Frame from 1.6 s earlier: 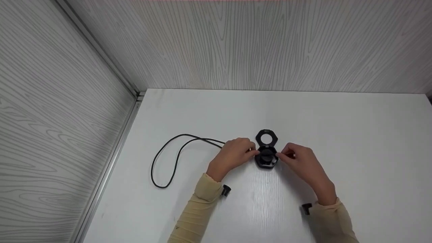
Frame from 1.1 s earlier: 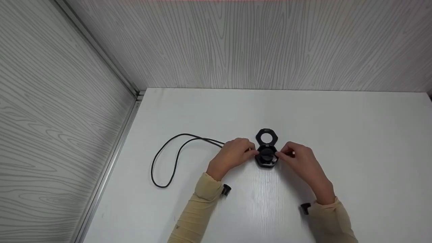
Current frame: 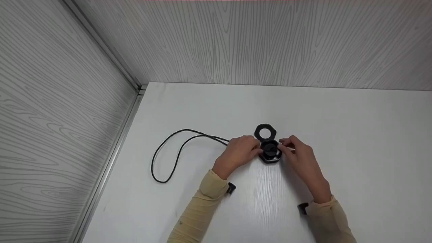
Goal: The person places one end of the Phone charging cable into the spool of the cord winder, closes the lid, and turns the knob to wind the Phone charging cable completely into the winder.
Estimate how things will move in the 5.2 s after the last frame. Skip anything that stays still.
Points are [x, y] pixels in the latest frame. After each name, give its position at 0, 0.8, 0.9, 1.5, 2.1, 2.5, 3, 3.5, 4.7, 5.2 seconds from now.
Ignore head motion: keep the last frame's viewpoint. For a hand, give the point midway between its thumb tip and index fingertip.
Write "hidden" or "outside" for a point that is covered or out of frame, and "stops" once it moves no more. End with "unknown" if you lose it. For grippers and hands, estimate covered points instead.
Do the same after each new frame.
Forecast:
right hand: [277, 144] [279, 147] [279, 147] [280, 150] [279, 151] [275, 151] [274, 155] [275, 155] [277, 154] [277, 152]

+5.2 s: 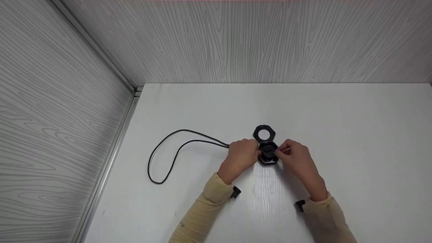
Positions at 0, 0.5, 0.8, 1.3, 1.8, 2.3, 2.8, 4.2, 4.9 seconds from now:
black cord winder with hinged lid: [268, 152] [268, 152] [269, 153] [270, 153] [271, 157] [272, 160] [273, 159] [275, 159] [277, 163]
left hand: [253, 151] [254, 151] [254, 152] [257, 153] [258, 156] [258, 158] [258, 159] [254, 163] [252, 162]
right hand: [275, 149] [274, 151] [274, 148] [275, 147] [278, 152] [279, 155] [280, 156] [265, 161] [272, 162]

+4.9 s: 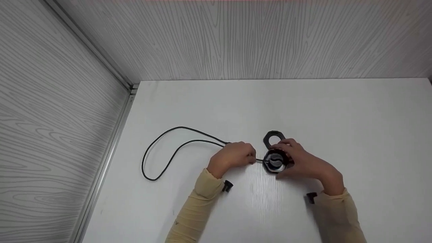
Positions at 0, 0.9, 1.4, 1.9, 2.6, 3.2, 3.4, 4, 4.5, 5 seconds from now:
left hand: [250, 159] [274, 156] [274, 156] [268, 154] [266, 153] [273, 155] [273, 155] [264, 130] [264, 129] [267, 123]

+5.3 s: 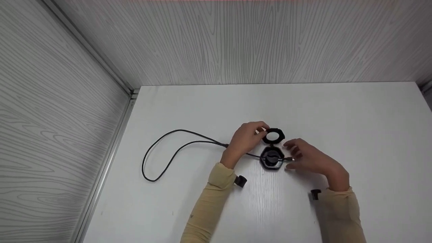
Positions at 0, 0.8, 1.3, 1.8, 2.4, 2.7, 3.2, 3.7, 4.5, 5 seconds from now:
left hand: [265, 128] [268, 143] [267, 146] [268, 153] [267, 157] [267, 156] [269, 152] [269, 153] [276, 153] [277, 153]
right hand: [282, 154] [275, 141] [273, 142] [272, 147] [272, 151] [271, 153] [271, 153] [270, 153] [282, 154] [284, 156]

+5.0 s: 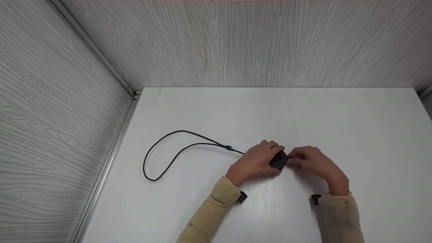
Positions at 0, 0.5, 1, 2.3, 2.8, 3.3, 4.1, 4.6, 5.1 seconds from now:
black cord winder with hinged lid: [277, 160] [276, 154] [274, 154] [268, 154] [270, 153] [273, 154] [271, 155] [264, 152] [258, 149]
black phone charging cable: [180, 151] [180, 149] [180, 149] [178, 150] [178, 151] [179, 151] [184, 153] [188, 155] [190, 158]
left hand: [277, 156] [278, 150] [277, 151] [271, 152] [274, 150] [277, 154] [276, 155] [270, 152] [263, 150]
right hand: [283, 158] [284, 150] [283, 152] [281, 155] [279, 154] [281, 155] [289, 157] [297, 156] [306, 154]

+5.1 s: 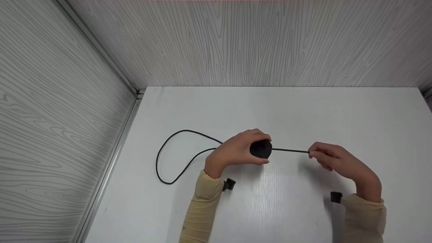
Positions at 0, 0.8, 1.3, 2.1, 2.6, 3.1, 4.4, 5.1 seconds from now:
black cord winder with hinged lid: [261, 148] [247, 144] [247, 145] [253, 147] [253, 147] [256, 146] [245, 138] [237, 137]
black phone charging cable: [194, 157] [176, 148] [179, 148] [180, 148] [181, 148] [186, 146] [186, 140] [186, 133]
left hand: [266, 149] [254, 145] [254, 145] [258, 147] [258, 148] [263, 145] [254, 135] [246, 134]
right hand: [309, 154] [334, 152] [328, 158] [307, 157] [279, 150] [264, 147] [292, 139] [304, 137]

